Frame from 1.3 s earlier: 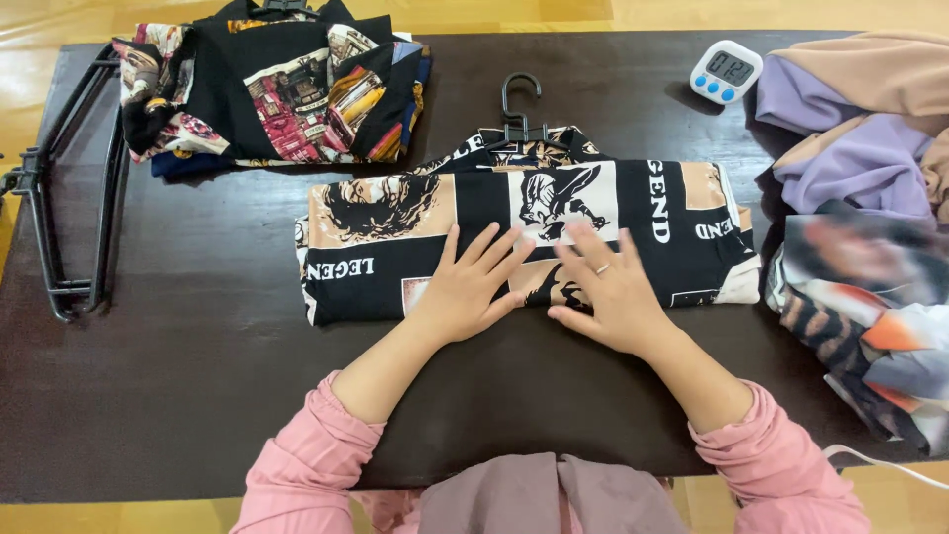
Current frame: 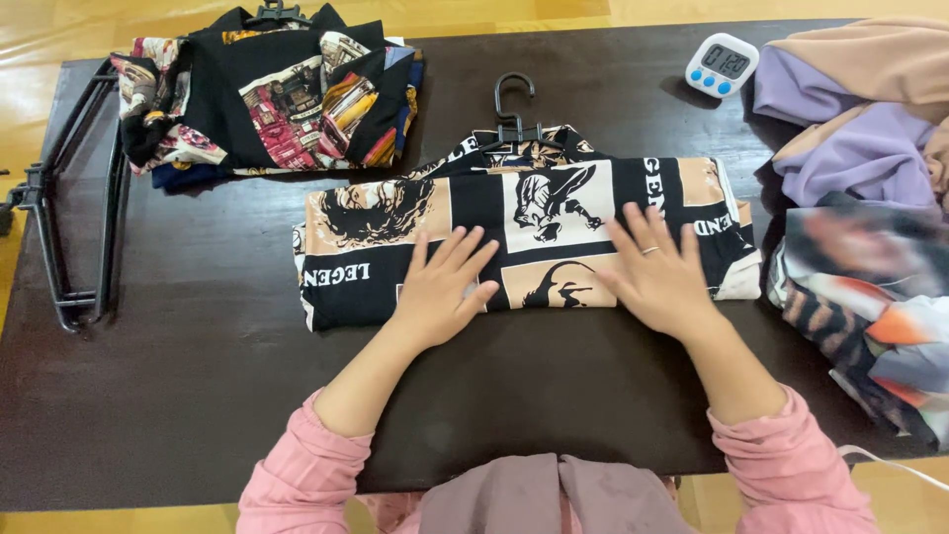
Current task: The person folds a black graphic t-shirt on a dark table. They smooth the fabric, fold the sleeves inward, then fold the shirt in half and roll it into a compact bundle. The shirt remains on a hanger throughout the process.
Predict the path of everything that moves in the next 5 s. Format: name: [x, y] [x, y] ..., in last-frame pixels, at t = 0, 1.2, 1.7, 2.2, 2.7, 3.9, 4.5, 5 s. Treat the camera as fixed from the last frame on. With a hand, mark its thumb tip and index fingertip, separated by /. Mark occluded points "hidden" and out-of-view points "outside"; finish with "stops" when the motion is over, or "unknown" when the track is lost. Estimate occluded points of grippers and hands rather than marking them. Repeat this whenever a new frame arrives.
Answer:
left hand: [495, 286]/[494, 246] [415, 264]/[404, 220] [414, 265]/[403, 222] [404, 256]/[390, 219] [526, 260]/[531, 227] [665, 262]/[663, 216] [633, 204]/[640, 178] [658, 222]/[661, 201]
right hand: [600, 273]/[610, 226] [635, 261]/[644, 216] [637, 260]/[645, 218] [681, 230]/[689, 205] [701, 228]/[744, 196] [710, 227]/[735, 225] [675, 218]/[691, 197] [632, 268]/[636, 226]

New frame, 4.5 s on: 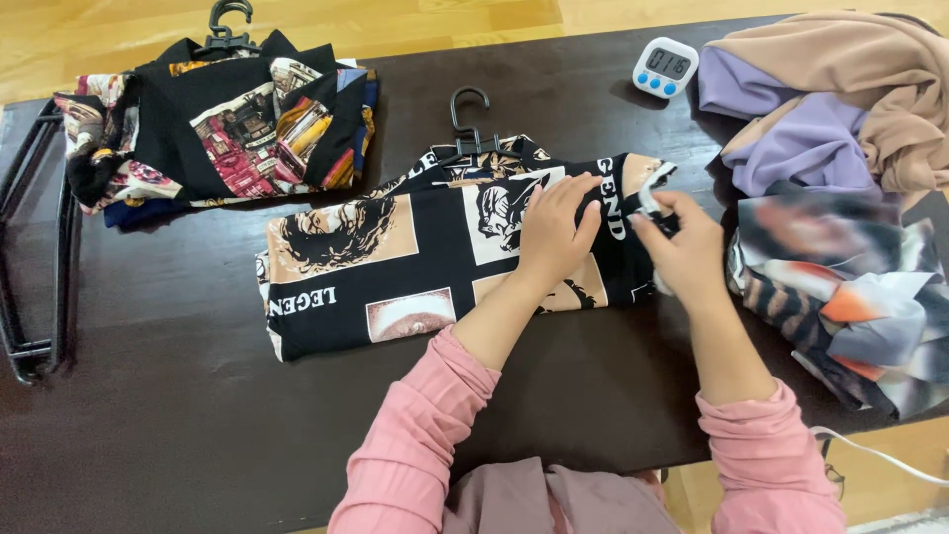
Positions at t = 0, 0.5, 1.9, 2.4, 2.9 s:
left hand: [596, 205]/[600, 180] [619, 221]/[622, 200] [614, 239]/[618, 201] [612, 246]/[613, 197] [547, 274]/[540, 231]
right hand: [636, 216]/[650, 194] [599, 267]/[601, 226] [572, 370]/[579, 295] [580, 230]/[603, 182] [566, 261]/[583, 206]

